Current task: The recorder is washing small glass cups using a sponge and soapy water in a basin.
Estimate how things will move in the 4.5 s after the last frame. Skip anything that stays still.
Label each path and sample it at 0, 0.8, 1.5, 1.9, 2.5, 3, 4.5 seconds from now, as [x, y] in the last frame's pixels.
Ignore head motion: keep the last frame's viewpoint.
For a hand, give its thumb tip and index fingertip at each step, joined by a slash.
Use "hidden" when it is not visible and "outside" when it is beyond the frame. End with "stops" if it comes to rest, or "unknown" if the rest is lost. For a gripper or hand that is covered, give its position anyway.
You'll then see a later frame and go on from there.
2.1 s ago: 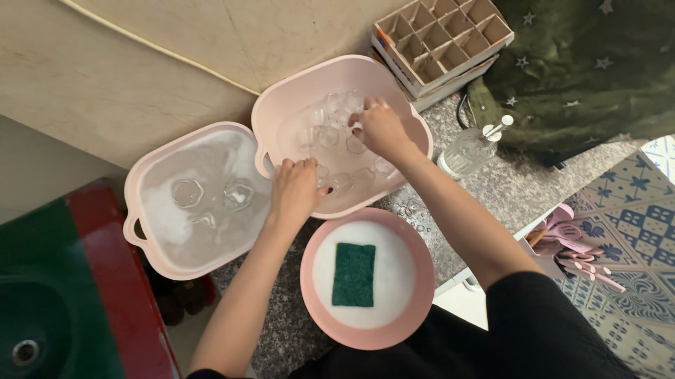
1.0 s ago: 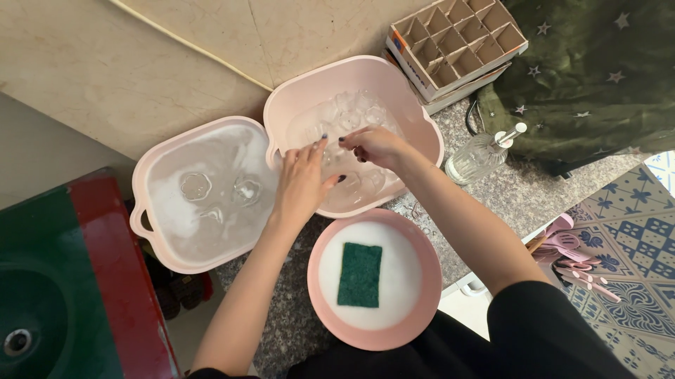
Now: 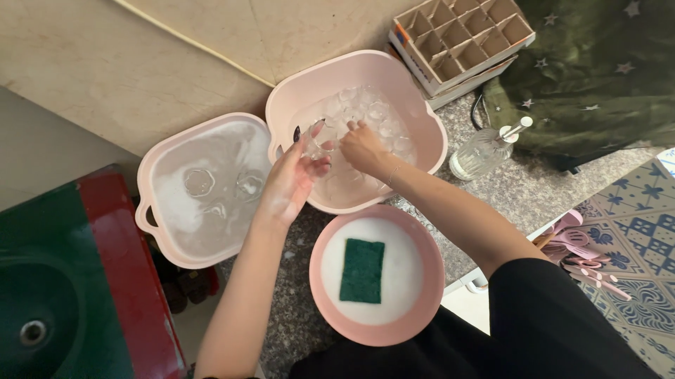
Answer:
small clear glass cup: [319, 142] [322, 147] [379, 174] [377, 171] [370, 188] [367, 216] [379, 247]
small round white sticker: hidden hidden [410, 149] [414, 148] [403, 194] [407, 201] hidden
left hand: [298, 139]/[318, 129] [301, 146]/[317, 134] [349, 169]/[375, 149] [347, 167]/[374, 145] [336, 177]/[368, 154] [336, 200]/[370, 178] [365, 234]/[381, 219]
right hand: [355, 157]/[354, 154] [364, 134]/[360, 126] [446, 164]/[417, 140] [459, 162]/[422, 132] [430, 201]/[414, 182] [435, 207]/[416, 186] [383, 282]/[376, 247]

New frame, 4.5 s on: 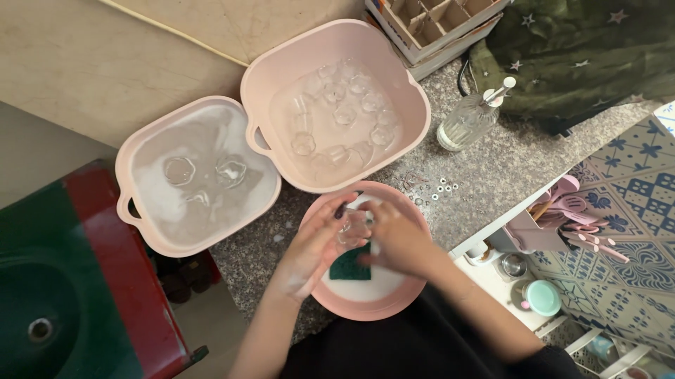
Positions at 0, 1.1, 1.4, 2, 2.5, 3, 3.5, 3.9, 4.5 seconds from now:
small clear glass cup: [353, 227] [343, 234] [341, 247] [351, 244] [346, 241] [352, 238] [343, 239] stops
green and yellow sponge: [350, 263] [359, 235] [347, 247] [364, 237] [365, 239] [360, 239] [347, 237] [344, 234] [352, 233]
left hand: [337, 215]/[355, 199] [331, 217]/[331, 215] [332, 219]/[336, 223] [343, 226]/[341, 225] [324, 219]/[349, 240] [341, 206]/[356, 248] [335, 201]/[338, 231] [335, 200]/[337, 229] [344, 203]/[346, 235]
right hand: [364, 262]/[355, 228] [354, 249]/[361, 230] [348, 258]/[345, 229] [359, 235]/[352, 232] [382, 241]/[358, 213] [358, 243]/[365, 223] [345, 233]/[346, 222] [344, 228]/[347, 218] [348, 225]/[353, 211]

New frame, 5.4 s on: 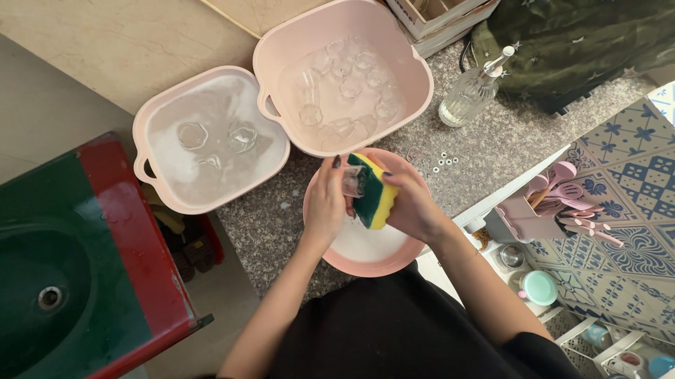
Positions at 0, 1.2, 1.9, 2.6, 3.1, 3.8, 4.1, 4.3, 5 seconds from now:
small clear glass cup: [352, 182] [344, 189] [323, 178] [331, 187] [346, 194] [349, 199] [348, 194] [351, 196] [337, 188]
green and yellow sponge: [372, 191] [368, 186] [354, 205] [351, 179] [357, 191] [355, 187] [354, 182] [357, 184] [356, 194]
left hand: [338, 166]/[347, 156] [334, 170]/[342, 172] [307, 164]/[322, 166] [321, 166]/[330, 178] [344, 176]/[328, 173] [334, 178]/[338, 157] [333, 171]/[338, 155] [335, 169]/[339, 145] [330, 168]/[331, 154]
right hand: [386, 177]/[366, 155] [367, 198]/[366, 170] [365, 216]/[356, 192] [356, 185]/[361, 158] [354, 200]/[357, 183] [349, 195]/[343, 187] [353, 192]/[346, 173] [344, 190]/[344, 190] [357, 201]/[346, 164]

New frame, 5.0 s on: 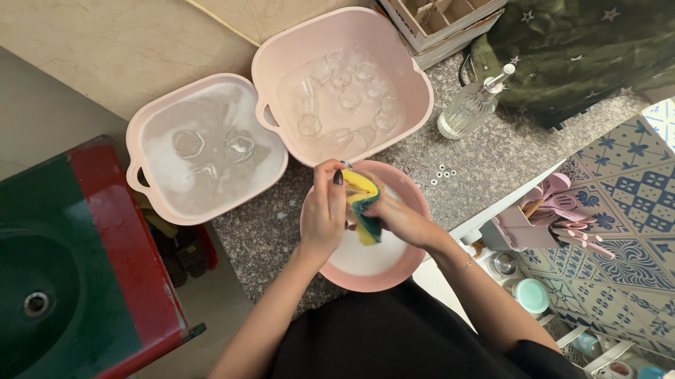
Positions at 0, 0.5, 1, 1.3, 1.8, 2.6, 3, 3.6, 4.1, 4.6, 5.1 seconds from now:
small clear glass cup: [347, 200] [359, 206] [361, 206] [353, 197] [373, 211] [364, 208] [365, 206] [364, 204] [359, 215] [355, 211] [326, 185]
green and yellow sponge: [363, 204] [367, 203] [369, 195] [368, 213] [384, 201] [373, 219] [378, 197] [376, 194] [373, 204] [376, 225] [362, 218]
left hand: [341, 180]/[342, 165] [355, 183]/[348, 179] [348, 182]/[346, 158] [351, 186]/[348, 164] [365, 188]/[372, 175] [358, 193]/[364, 173] [356, 177]/[359, 170] [362, 174]/[358, 170] [357, 184]/[353, 174] [370, 207]/[364, 187] [302, 177]/[331, 177]
right hand: [365, 212]/[353, 174] [369, 213]/[367, 197] [368, 205]/[369, 200] [359, 198]/[353, 205] [368, 211]/[371, 205] [360, 208]/[358, 205] [369, 206]/[373, 189] [368, 204]/[366, 181] [366, 213]/[365, 196] [368, 220]/[358, 210] [366, 243]/[358, 196]

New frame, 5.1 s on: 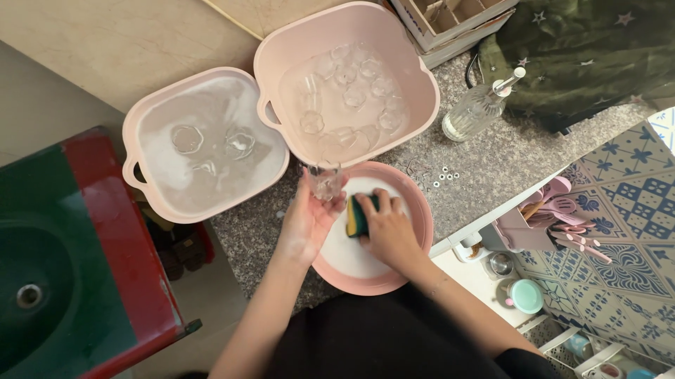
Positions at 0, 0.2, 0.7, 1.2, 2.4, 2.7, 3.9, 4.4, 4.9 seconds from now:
small clear glass cup: [326, 181] [327, 177] [345, 190] [352, 203] [341, 205] [344, 201] [356, 188] [343, 186] [349, 201]
green and yellow sponge: [361, 215] [360, 213] [369, 195] [374, 200] [359, 205] [366, 201] [365, 224] [376, 206] [360, 202]
left hand: [301, 172]/[331, 173] [304, 173]/[315, 153] [344, 185]/[341, 179] [359, 195]/[364, 192] [327, 173]/[342, 187] [350, 189]/[359, 191] [351, 199]/[346, 200] [324, 165]/[340, 158] [344, 194]/[361, 189]
right hand: [365, 240]/[358, 192] [358, 230]/[356, 209] [372, 202]/[365, 174] [368, 200]/[365, 180] [369, 214]/[362, 194] [353, 201]/[363, 166] [366, 197]/[362, 179] [385, 185]/[368, 174] [342, 192]/[359, 188]

